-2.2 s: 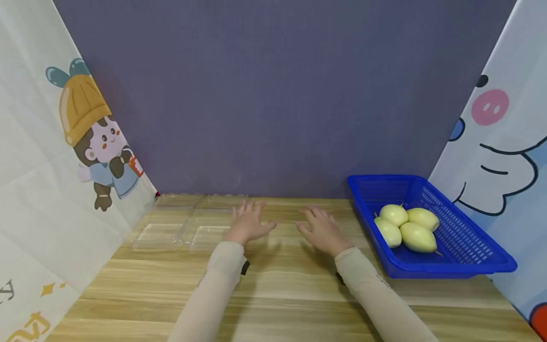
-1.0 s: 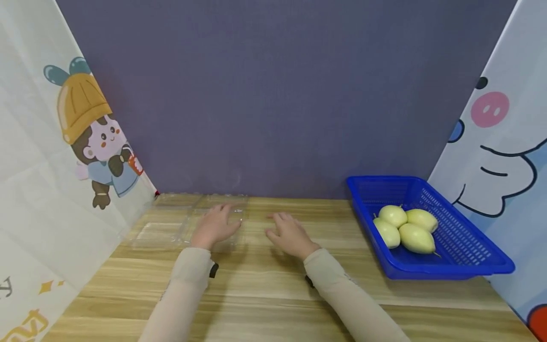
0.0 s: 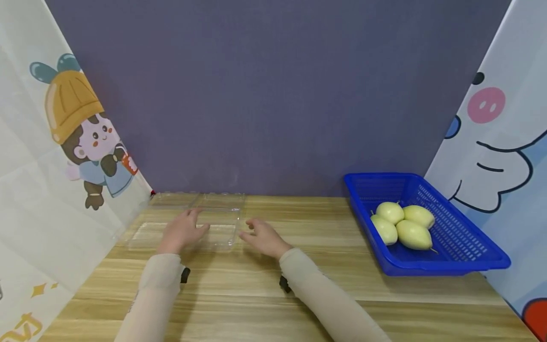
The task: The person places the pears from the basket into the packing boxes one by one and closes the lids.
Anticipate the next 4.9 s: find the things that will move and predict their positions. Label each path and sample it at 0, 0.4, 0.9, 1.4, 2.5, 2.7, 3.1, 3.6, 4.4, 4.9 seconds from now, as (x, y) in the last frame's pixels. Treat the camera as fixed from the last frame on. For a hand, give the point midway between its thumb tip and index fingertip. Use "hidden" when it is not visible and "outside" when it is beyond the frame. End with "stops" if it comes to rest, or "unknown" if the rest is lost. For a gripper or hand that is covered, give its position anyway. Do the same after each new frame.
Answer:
clear plastic clamshell box: (215, 221) (214, 221) (214, 221) (215, 221) (222, 223) (225, 223) (229, 223) (234, 223) (244, 224) (251, 224)
left hand: (206, 217) (203, 218) (200, 222) (202, 222) (198, 223) (198, 223) (200, 225) (205, 225) (217, 224) (223, 222)
right hand: (243, 228) (239, 227) (238, 227) (239, 226) (248, 228) (250, 228) (254, 228) (259, 226) (270, 228) (277, 229)

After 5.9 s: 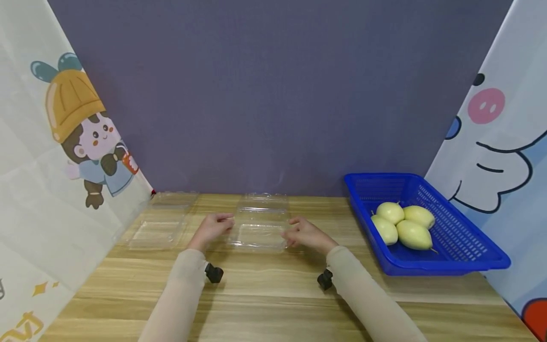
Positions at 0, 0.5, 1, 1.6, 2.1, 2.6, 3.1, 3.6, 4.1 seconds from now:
clear plastic clamshell box: (261, 223) (265, 224) (270, 223) (275, 224) stops
left hand: (234, 220) (238, 222) (243, 224) (249, 225) stops
right hand: (288, 230) (293, 230) (299, 231) (304, 231) (306, 225) (310, 220) (321, 212) (339, 208) (363, 207)

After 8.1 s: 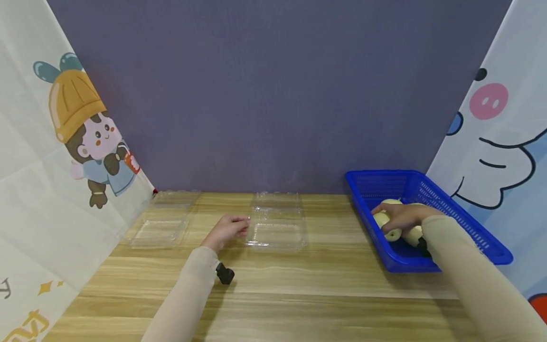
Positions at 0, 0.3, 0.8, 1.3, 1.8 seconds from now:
pale yellow pear: (387, 226) (387, 221) (387, 214) (383, 207) (372, 205)
right hand: (383, 227) (382, 221) (382, 213) (378, 205) (368, 204)

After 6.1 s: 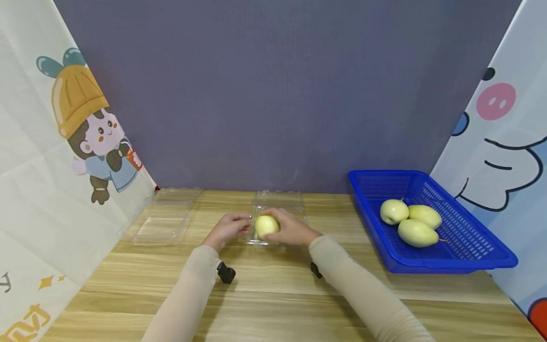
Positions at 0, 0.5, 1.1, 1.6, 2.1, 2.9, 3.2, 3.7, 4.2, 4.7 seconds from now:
right hand: (262, 228) (260, 227) (260, 226) (260, 225) (263, 224) (275, 219) (281, 216) (296, 210) (322, 198) (349, 191)

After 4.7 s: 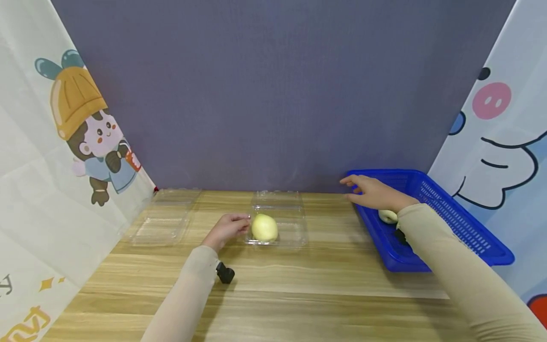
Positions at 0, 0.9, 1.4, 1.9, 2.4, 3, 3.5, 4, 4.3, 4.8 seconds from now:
pale yellow pear: (390, 215) (390, 215) (390, 215) (393, 191) (392, 191) (387, 193) (387, 194) (389, 192) (392, 189) (390, 197)
right hand: (346, 190) (374, 185) (379, 187) (386, 190) (383, 192) (376, 197) (375, 198) (378, 195) stops

